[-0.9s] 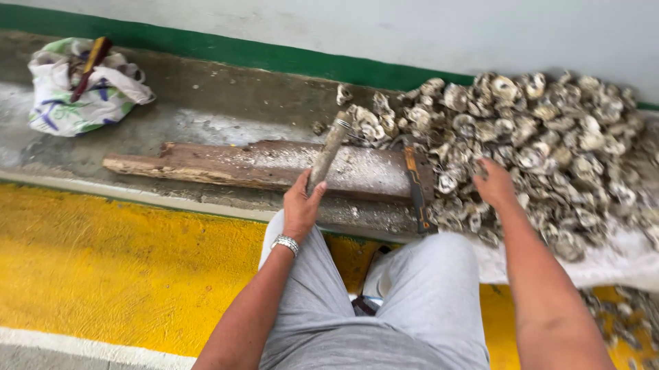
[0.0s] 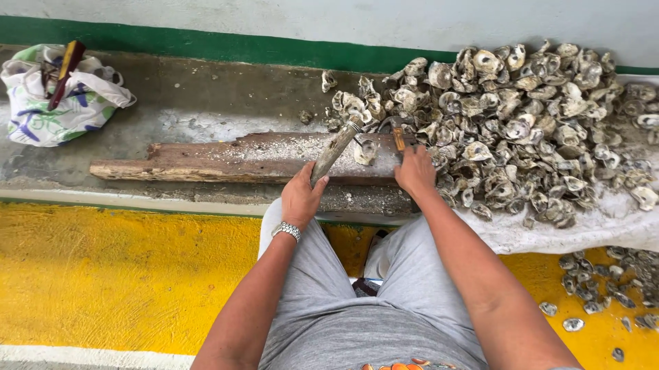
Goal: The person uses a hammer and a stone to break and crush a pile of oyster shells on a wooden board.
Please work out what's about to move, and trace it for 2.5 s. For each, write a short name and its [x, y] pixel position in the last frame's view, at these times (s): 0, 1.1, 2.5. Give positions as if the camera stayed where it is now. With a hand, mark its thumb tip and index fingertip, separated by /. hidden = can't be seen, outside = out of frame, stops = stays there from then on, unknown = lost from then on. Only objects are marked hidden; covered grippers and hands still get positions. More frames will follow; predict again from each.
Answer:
gray cylindrical punch stick: [335, 150] [349, 158] [355, 160]
hammer with orange and black handle: [404, 154] [406, 169] [402, 168]
left hand: [327, 176]/[313, 162] [338, 184]/[330, 170] [343, 188]/[333, 170]
right hand: [395, 167]/[406, 151] [408, 193]/[408, 177] [403, 184]/[408, 177]

